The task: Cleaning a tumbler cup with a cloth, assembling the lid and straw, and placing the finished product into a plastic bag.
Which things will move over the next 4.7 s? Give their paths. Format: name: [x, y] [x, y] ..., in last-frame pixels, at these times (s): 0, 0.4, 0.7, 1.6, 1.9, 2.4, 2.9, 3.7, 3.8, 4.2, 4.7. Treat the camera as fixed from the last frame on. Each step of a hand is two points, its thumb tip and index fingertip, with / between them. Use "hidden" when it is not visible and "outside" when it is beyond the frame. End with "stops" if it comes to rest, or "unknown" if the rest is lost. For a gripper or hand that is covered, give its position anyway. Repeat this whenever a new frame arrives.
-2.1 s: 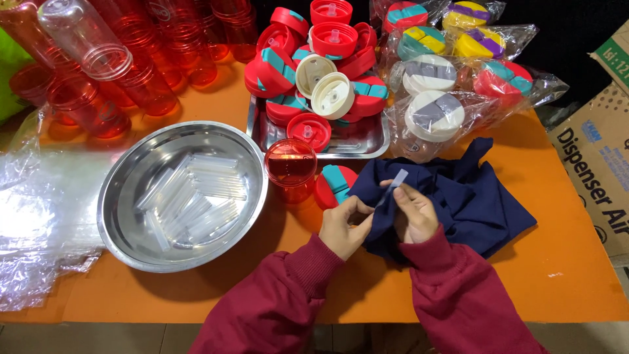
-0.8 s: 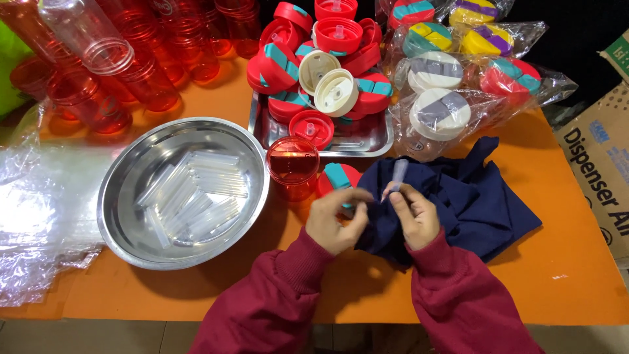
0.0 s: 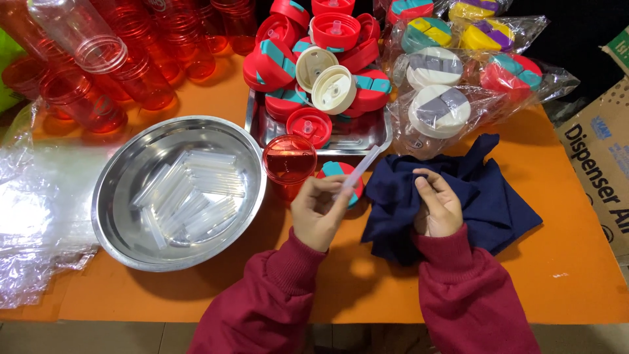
clear plastic straw: [358, 171] [383, 188] [392, 194] [370, 196] [369, 197] [374, 204] [357, 171] [365, 166] [373, 167] [390, 166] [394, 174]
navy blue cloth: [454, 205] [452, 202] [453, 203] [452, 202] [453, 202] [454, 203] [448, 199] [471, 198] stops
left hand: [353, 190]/[344, 188] [368, 209]/[367, 204] [382, 217]/[378, 211] [370, 200]/[369, 192] [360, 194]/[355, 189] [375, 208]/[376, 200] [344, 191]/[339, 183] [354, 191]/[345, 189] [358, 188]/[351, 186] [371, 198]/[356, 179] [356, 207]/[358, 171]
right hand: [417, 182]/[414, 172] [372, 199]/[361, 188] [401, 187]/[391, 180] [367, 215]/[377, 206] [387, 203]/[393, 197] [380, 204]/[384, 189] [481, 170]/[487, 169] [425, 178]/[432, 170] [439, 177]/[438, 178] [398, 154]/[387, 155] [401, 159]/[390, 165]

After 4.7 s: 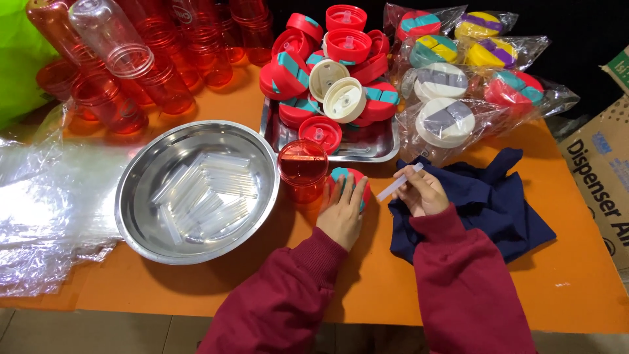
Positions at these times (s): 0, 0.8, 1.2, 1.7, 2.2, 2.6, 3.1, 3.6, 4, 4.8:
clear plastic straw: [399, 182] [404, 179] [403, 176] [388, 179] [378, 187] [378, 189] [369, 195] [370, 196] [367, 197] [362, 196]
red and teal lid: [347, 189] [366, 206] [362, 203] [364, 207] [363, 207] [363, 206] [364, 205] [364, 205] [363, 206] [372, 197]
left hand: [361, 213]/[364, 178] [357, 202]/[359, 180] [369, 213]/[360, 197] [366, 211]/[358, 204] [362, 212]/[357, 205] [363, 213]/[357, 206] [361, 213]/[355, 207] [361, 214]/[355, 208] [361, 213]/[355, 210] [373, 201]/[367, 193]
right hand: [407, 168]/[395, 173] [414, 164]/[402, 171] [414, 161]/[400, 169] [388, 174]/[386, 171] [374, 183]/[375, 182] [370, 193]/[375, 185] [366, 200]/[372, 195] [368, 202]/[376, 197] [363, 202]/[373, 200] [430, 169]/[397, 162]

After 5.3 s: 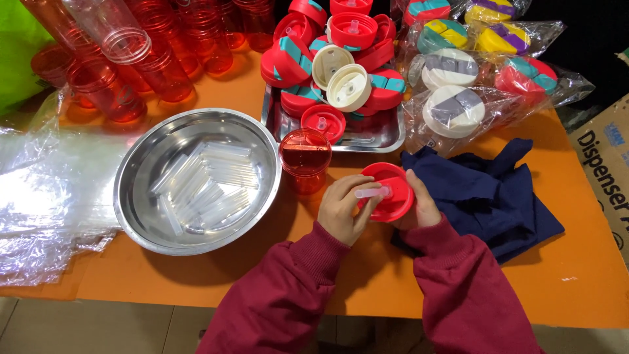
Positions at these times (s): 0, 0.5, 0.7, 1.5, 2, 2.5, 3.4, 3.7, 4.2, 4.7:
clear plastic straw: [371, 193] [395, 175] [419, 158] [374, 178] hidden hidden hidden hidden hidden hidden
red and teal lid: [384, 192] [413, 172] [431, 158] [406, 177] [382, 177] [375, 175] [375, 175] [374, 174] [373, 175] [378, 178]
translucent red tumbler cup: [306, 161] [306, 161] [306, 161] [364, 188] [362, 200] stops
left hand: [379, 195]/[379, 186] [354, 184]/[330, 162] [324, 160]/[281, 138] [387, 213]/[346, 156] [384, 210]/[357, 156] [385, 210]/[350, 154] [384, 211]/[347, 152] [382, 211]/[347, 155] [382, 207]/[344, 154] [389, 214]/[347, 151]
right hand: [407, 165]/[376, 171] [446, 161]/[420, 152] [474, 154]/[434, 142] [375, 208]/[427, 156] [384, 208]/[401, 161] [365, 210]/[405, 167] [374, 207]/[412, 156] [368, 209]/[413, 161] [387, 205]/[407, 168] [411, 203]/[420, 148]

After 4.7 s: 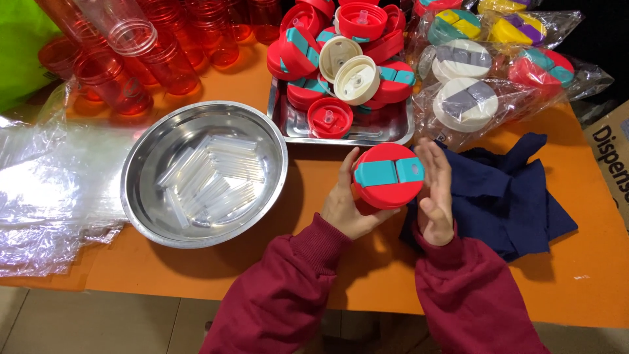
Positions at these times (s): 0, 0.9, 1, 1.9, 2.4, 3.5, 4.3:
red and teal lid: [388, 175] [386, 172] [385, 171] [379, 161] [385, 157] [376, 161] [376, 162]
translucent red tumbler cup: [369, 200] [366, 198] [365, 198] [360, 190] [360, 182] [358, 189] [358, 190]
left hand: [399, 211]/[356, 147] [389, 208]/[359, 159] [394, 209]/[360, 157] [384, 196]/[355, 148] [388, 198]/[355, 145] [384, 197]/[354, 145] [382, 197]/[355, 145]
right hand: [423, 200]/[433, 144] [379, 206]/[423, 153] [381, 203]/[413, 144] [368, 197]/[428, 131] [385, 188]/[418, 132] [355, 190]/[398, 146] [355, 195]/[396, 149]

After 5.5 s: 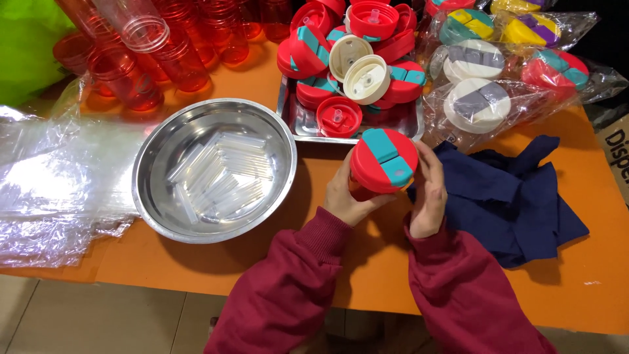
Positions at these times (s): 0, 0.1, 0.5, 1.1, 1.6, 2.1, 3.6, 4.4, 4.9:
clear plastic bag: hidden hidden hidden hidden hidden hidden [41, 175] [77, 153] [248, 118]
left hand: [402, 197]/[363, 141] [398, 196]/[359, 141] [400, 199]/[359, 141] [394, 197]/[346, 141] [395, 198]/[350, 140] [394, 197]/[355, 136] [173, 121]/[127, 98] [151, 129]/[151, 124] [341, 185]/[352, 171]
right hand: [442, 187]/[420, 143] [446, 199]/[421, 159] [457, 173]/[458, 147] [427, 202]/[428, 179] [423, 198]/[428, 162] [383, 199]/[439, 148] [267, 163]/[280, 130] [274, 161]/[282, 138] [331, 165]/[367, 87]

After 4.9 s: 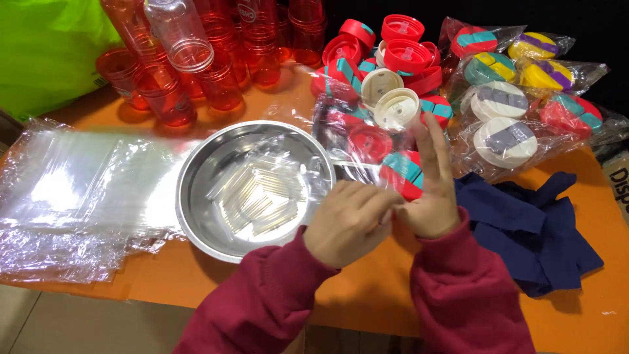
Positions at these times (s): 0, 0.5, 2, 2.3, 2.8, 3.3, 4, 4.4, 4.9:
red and teal lid: [405, 175] [405, 175] [432, 199] [450, 202] [554, 206] [475, 215] [465, 217] [465, 198] [428, 228]
translucent red tumbler cup: [396, 200] [396, 200] [409, 212] [416, 212] [497, 195] [425, 223] [419, 232] [418, 188] [384, 200]
clear plastic bag: [319, 148] [421, 179] [345, 153] [346, 154] [341, 155] [345, 157] [341, 165] [336, 166] [326, 149]
left hand: [384, 210]/[399, 198] [391, 164]/[380, 136] [355, 202]/[339, 205] [351, 204]/[337, 200] [370, 212]/[342, 201] [380, 217]/[349, 199] [382, 221]/[387, 206] [389, 229]/[371, 202] [342, 202]/[333, 182]
right hand: [374, 191]/[417, 122] [474, 175]/[479, 173] [420, 227]/[436, 166] [428, 218]/[448, 158] [570, 211]/[528, 165] [480, 222]/[444, 178] [468, 205]/[425, 180] [469, 187]/[451, 160] [393, 244]/[429, 196]

